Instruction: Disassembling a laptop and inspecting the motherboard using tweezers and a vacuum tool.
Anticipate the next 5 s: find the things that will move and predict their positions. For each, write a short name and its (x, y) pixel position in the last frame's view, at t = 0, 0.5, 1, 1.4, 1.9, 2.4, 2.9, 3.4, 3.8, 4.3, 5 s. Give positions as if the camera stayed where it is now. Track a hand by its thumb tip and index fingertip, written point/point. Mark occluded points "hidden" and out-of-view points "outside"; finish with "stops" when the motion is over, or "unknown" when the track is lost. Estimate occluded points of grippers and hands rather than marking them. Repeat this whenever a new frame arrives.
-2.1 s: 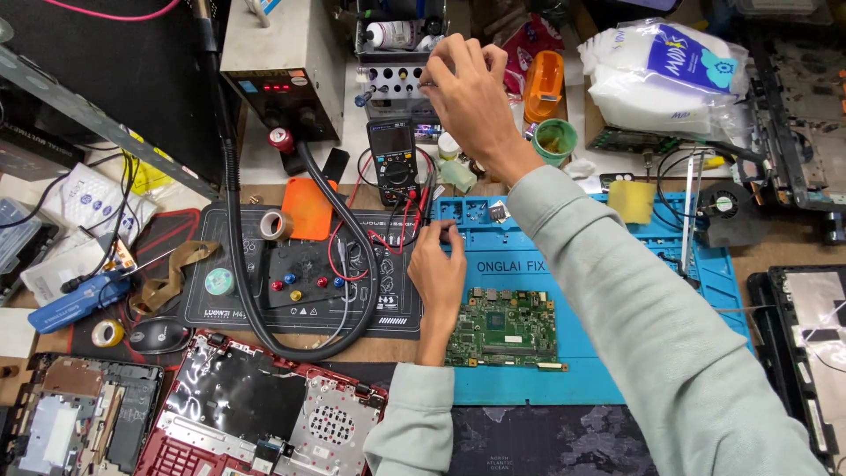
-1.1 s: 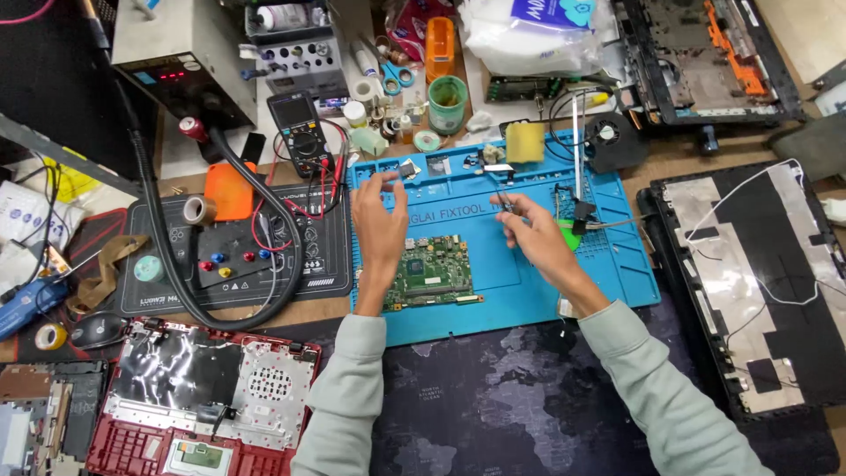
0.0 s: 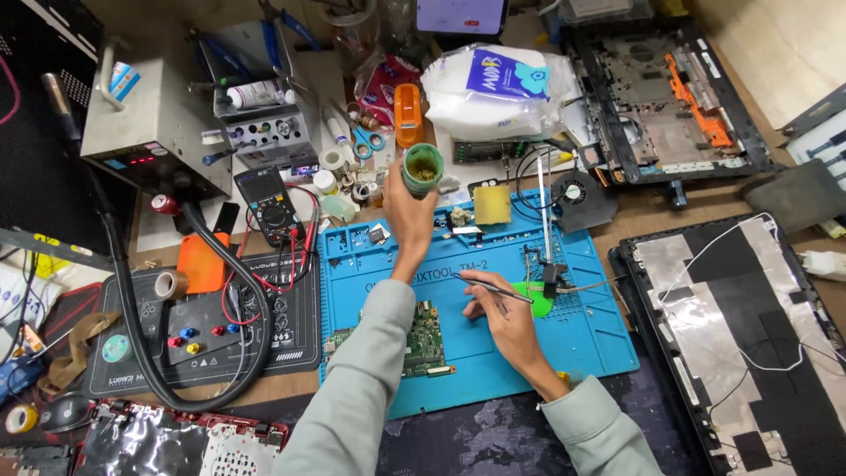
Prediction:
metal tweezers: (493, 288) (488, 286) (485, 354) (416, 393) (401, 393) (400, 391) (403, 395) (397, 394) (399, 396) (436, 364) (507, 315)
green flux jar: (422, 169) (396, 301) (368, 345) (379, 350) (379, 349) (379, 350) (379, 349) (380, 350) (379, 350) (376, 350) (392, 217)
left hand: (434, 186)/(407, 158) (412, 313)/(374, 278) (393, 356)/(342, 330) (398, 360)/(352, 332) (399, 360)/(354, 334) (397, 359)/(355, 334) (400, 361)/(354, 333) (397, 360)/(354, 334) (397, 361)/(353, 333) (396, 359)/(350, 333) (409, 239)/(376, 199)
right hand: (478, 287)/(464, 276) (478, 292)/(479, 280) (468, 355)/(472, 342) (399, 393)/(401, 390) (387, 389)/(386, 387) (389, 389)/(384, 389) (394, 389)/(390, 392) (386, 389)/(384, 390) (387, 391)/(386, 394) (432, 363)/(436, 363) (502, 313)/(509, 315)

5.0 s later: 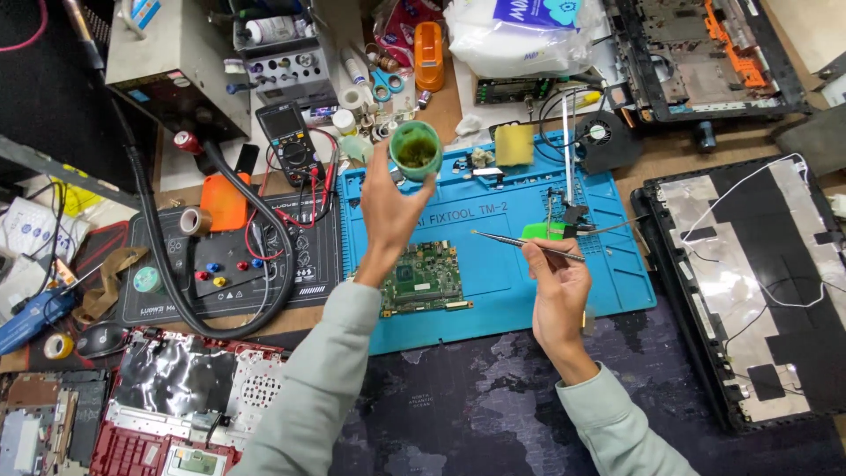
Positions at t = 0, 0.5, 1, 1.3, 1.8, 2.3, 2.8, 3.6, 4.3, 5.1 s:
metal tweezers: (530, 246) (528, 242) (520, 247) (505, 265) (484, 285) (478, 284) (493, 277) stops
green flux jar: (415, 151) (434, 112) (441, 111) stops
left hand: (432, 174)/(400, 132) (448, 131)/(424, 109) (444, 139)/(411, 103) (422, 225)/(423, 205) (414, 276)/(415, 260) stops
right hand: (524, 244)/(531, 246) (521, 240)/(525, 242) (511, 246)/(516, 247) (497, 265)/(499, 262) (485, 286)/(474, 289) (481, 287)/(469, 290) (488, 272)/(486, 276) (480, 280)/(481, 284) (483, 277)/(485, 280) (481, 275)/(486, 275)

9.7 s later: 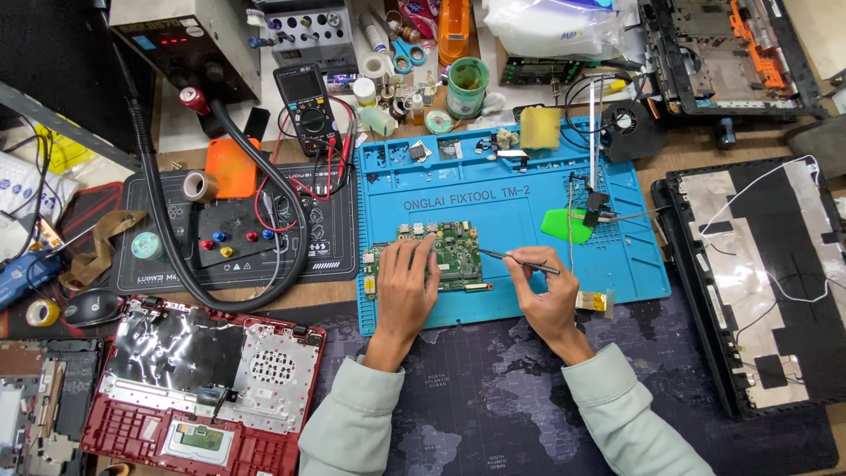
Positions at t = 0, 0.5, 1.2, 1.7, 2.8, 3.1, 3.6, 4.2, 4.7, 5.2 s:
metal tweezers: (518, 262) (518, 264) (517, 260) (517, 260) (495, 278) (497, 279) (497, 278) (490, 277) (357, 281) (287, 267)
black hot air gun with hose: (112, 42) (112, 42) (112, 42) (112, 42) (112, 42) (112, 42) (112, 42) (112, 42) (112, 42) (104, 27)
left hand: (432, 255)/(434, 237) (431, 255)/(433, 238) (431, 255)/(433, 238) (431, 256)/(433, 238) (431, 255)/(433, 238) (431, 255)/(434, 239) (431, 255)/(433, 238) (421, 255)/(427, 244) (254, 217)/(243, 240) (154, 120)/(131, 109)
right hand: (508, 257)/(512, 258) (507, 259)/(512, 262) (508, 256)/(511, 258) (508, 255)/(510, 256) (494, 279)/(482, 280) (494, 277)/(484, 279) (491, 276)/(486, 279) (477, 271)/(471, 266) (331, 278)/(337, 273) (290, 293)/(292, 282)

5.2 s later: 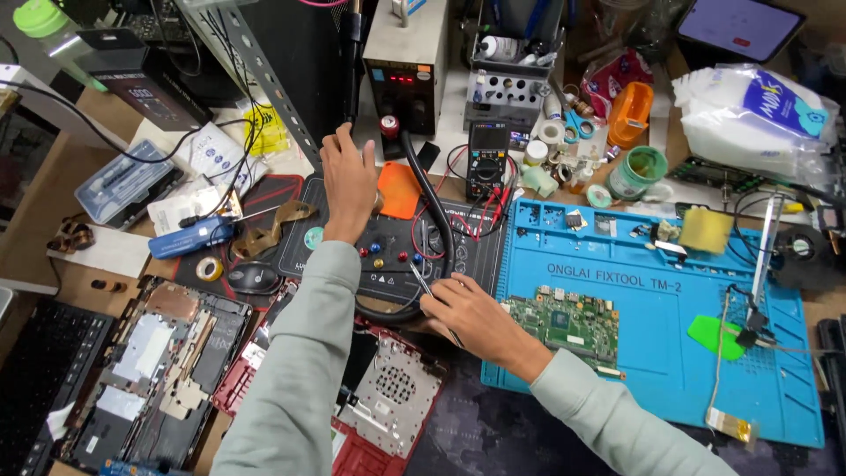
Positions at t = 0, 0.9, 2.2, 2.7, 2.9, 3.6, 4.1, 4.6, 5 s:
metal tweezers: (431, 296) (450, 311) (799, 415) (632, 389) (601, 345) (416, 239) (424, 230) (435, 232) (439, 234)
black hot air gun with hose: (353, 59) (382, 61) (726, 335) (537, 385) (492, 383) (368, 388) (343, 391) (345, 396) (348, 400)
left hand: (366, 141)/(350, 128) (385, 100)/(361, 89) (716, 407)/(696, 355) (564, 406)/(556, 353) (499, 396)/(508, 363) (348, 380)/(349, 365) (333, 383)/(332, 370) (326, 385)/(329, 371) (324, 391)/(327, 377)
right hand: (427, 321)/(433, 312) (431, 331)/(441, 319) (702, 363)/(732, 328) (581, 423)/(542, 379) (543, 350)/(510, 350) (435, 249)/(414, 252) (405, 287)/(424, 247) (401, 287)/(425, 246) (413, 245)/(424, 236)

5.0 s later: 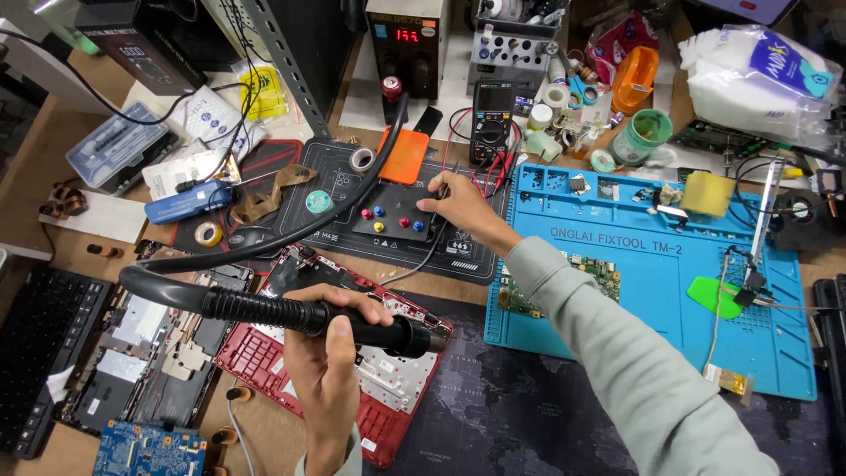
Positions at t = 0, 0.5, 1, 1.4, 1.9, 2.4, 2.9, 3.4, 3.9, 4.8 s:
metal tweezers: (446, 192) (515, 154) (722, 233) (695, 253) (693, 264) (688, 292) (708, 293) (715, 293) (702, 299) (738, 302)
black hot air gun with hose: (366, 328) (408, 345) (495, 267) (501, 257) (513, 257) (515, 255) (507, 253) (509, 253) (513, 255) (617, 264)
black PCB holder plate with colored knobs: (400, 213) (457, 191) (680, 279) (671, 301) (675, 301) (678, 300) (684, 293) (665, 291) (651, 295) (673, 302)
left hand: (344, 316)/(345, 304) (371, 327)/(375, 316) (492, 246)/(473, 241) (505, 236)/(490, 232) (516, 236)/(504, 236) (518, 234)/(506, 234) (508, 233)/(496, 230) (511, 231)/(501, 228) (516, 233)/(503, 231) (624, 258)/(595, 199)
right hand: (419, 203)/(430, 194) (487, 166)/(510, 162) (689, 236)/(719, 236) (668, 260)/(682, 256) (659, 274)/(678, 271) (646, 336)/(672, 311) (646, 313)/(687, 300) (666, 302)/(701, 296) (654, 305)/(686, 299) (734, 301)/(726, 297)

